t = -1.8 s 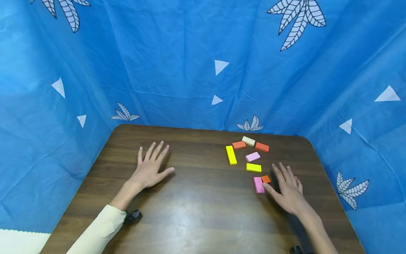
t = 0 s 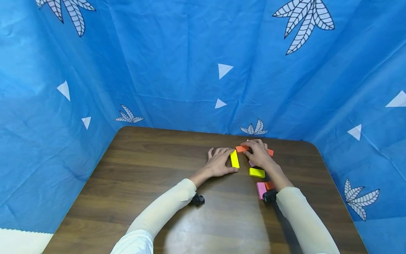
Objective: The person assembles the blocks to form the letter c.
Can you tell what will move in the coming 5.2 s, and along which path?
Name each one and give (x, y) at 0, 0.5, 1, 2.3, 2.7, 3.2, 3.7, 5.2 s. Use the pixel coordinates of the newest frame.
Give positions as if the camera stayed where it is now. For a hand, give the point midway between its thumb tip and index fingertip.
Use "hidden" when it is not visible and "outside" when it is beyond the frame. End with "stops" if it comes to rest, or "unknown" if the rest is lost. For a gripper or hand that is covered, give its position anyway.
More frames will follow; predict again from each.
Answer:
long yellow block: (235, 159) (232, 160) (222, 160) (189, 166) (186, 168) stops
orange block: (242, 149) (243, 149) (241, 150) (218, 156) (214, 156) (211, 153) (206, 153) (194, 152)
left hand: (236, 160) (234, 161) (224, 160) (190, 167) (186, 171) stops
right hand: (243, 149) (243, 149) (241, 150) (219, 157) (214, 157) (211, 154) (205, 153) (193, 152)

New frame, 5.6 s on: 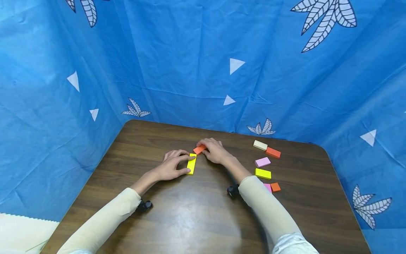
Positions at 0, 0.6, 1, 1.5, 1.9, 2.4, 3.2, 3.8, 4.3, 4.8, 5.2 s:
cream block: (260, 145) (260, 145) (260, 145) (260, 145) (260, 145) (260, 145) (261, 144) (254, 144) (245, 145) (237, 147) (231, 147)
right hand: (198, 149) (197, 149) (197, 149) (204, 147) (240, 145) (265, 145) (265, 146) (258, 145) (249, 146) (240, 147) (235, 147)

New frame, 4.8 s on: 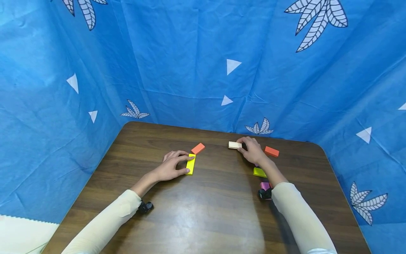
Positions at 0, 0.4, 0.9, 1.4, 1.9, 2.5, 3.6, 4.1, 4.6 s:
cream block: (235, 145) (230, 145) (223, 144) (217, 145) (213, 145) stops
right hand: (238, 146) (233, 146) (226, 145) (220, 145) (215, 145) (213, 144) (212, 144) (219, 141) (246, 149)

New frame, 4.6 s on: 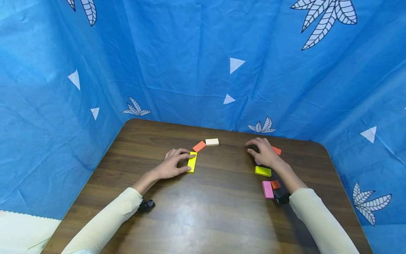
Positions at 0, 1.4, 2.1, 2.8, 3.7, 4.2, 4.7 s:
light pink block: hidden (263, 158) (262, 154) (252, 149) (239, 147) (232, 144) (229, 142)
right hand: (248, 148) (268, 160) (267, 156) (256, 152) (242, 148) (236, 145) (232, 143)

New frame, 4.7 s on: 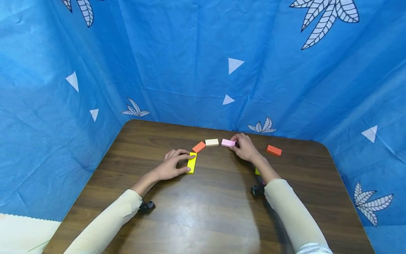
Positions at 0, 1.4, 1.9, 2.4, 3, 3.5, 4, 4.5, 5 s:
short yellow block: (258, 171) (258, 171) (258, 171) (263, 173) (259, 171) (251, 172) (238, 175) (224, 176) (209, 179)
right hand: (232, 144) (236, 145) (262, 167) (268, 177) (266, 175) (256, 178) (243, 181) (228, 181) (213, 184)

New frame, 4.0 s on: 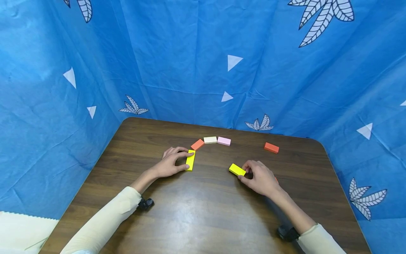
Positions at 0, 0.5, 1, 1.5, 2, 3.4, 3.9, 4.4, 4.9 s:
short yellow block: (237, 171) (223, 172) (209, 175) (199, 177) (195, 180) stops
right hand: (242, 176) (227, 177) (213, 180) (202, 182) (195, 187) (198, 183) (235, 179) (264, 187) (267, 189)

